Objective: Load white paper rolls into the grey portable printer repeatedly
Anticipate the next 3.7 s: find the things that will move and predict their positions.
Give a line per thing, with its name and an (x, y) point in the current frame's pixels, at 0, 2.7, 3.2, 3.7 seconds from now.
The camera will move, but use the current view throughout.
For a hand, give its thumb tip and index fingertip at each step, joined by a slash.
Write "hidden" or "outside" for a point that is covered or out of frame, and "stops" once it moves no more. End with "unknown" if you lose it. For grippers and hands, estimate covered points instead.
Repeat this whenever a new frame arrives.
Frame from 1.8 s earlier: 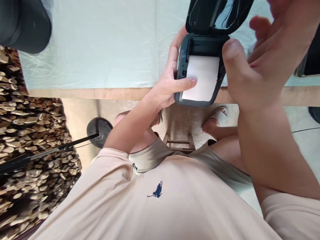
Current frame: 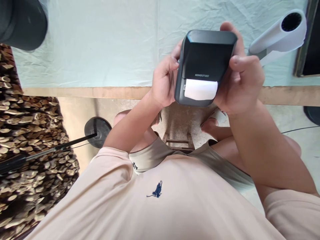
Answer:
grey portable printer: (204, 67) (181, 55) (191, 60) (195, 66)
white paper roll with narrow core: (201, 89) (215, 54) stops
white paper roll with wide core: (278, 36) hidden hidden (209, 53)
left hand: (183, 65)/(194, 40) (159, 46)/(178, 34) (170, 49)/(195, 45) (185, 51)/(195, 37)

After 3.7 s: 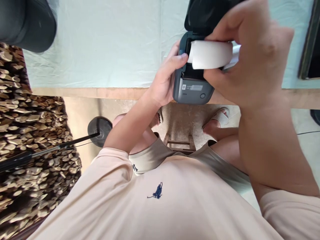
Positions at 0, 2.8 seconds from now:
grey portable printer: (197, 68) (212, 67)
white paper roll with wide core: (211, 55) (208, 89)
left hand: (187, 53)/(197, 40) (125, 113)/(128, 104)
right hand: (214, 68)/(215, 44) (224, 74)/(233, 44)

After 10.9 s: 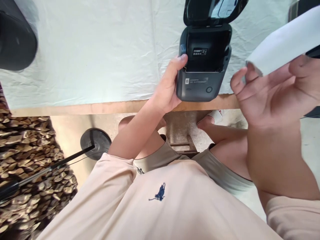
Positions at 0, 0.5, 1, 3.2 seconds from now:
grey portable printer: (203, 62) (203, 63) (200, 66) (218, 63)
white paper roll with narrow core: (285, 43) (252, 44) (217, 44) (210, 88)
left hand: (186, 55)/(206, 59) (188, 58)/(205, 58) (192, 59)/(198, 59) (203, 86)/(203, 44)

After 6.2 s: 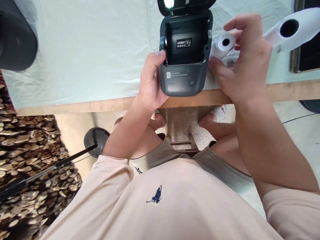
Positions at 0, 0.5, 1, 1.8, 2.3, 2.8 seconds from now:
grey portable printer: (185, 55) (187, 52) (193, 55) (191, 53) (196, 55) (200, 55)
white paper roll with wide core: (289, 32) (266, 27) (243, 22) (191, 57) (196, 63) (193, 85)
left hand: (161, 54)/(183, 47) (166, 48)/(191, 41) (179, 54)/(187, 44) (185, 64)/(191, 44) (188, 75)/(191, 42) (183, 65)/(191, 43)

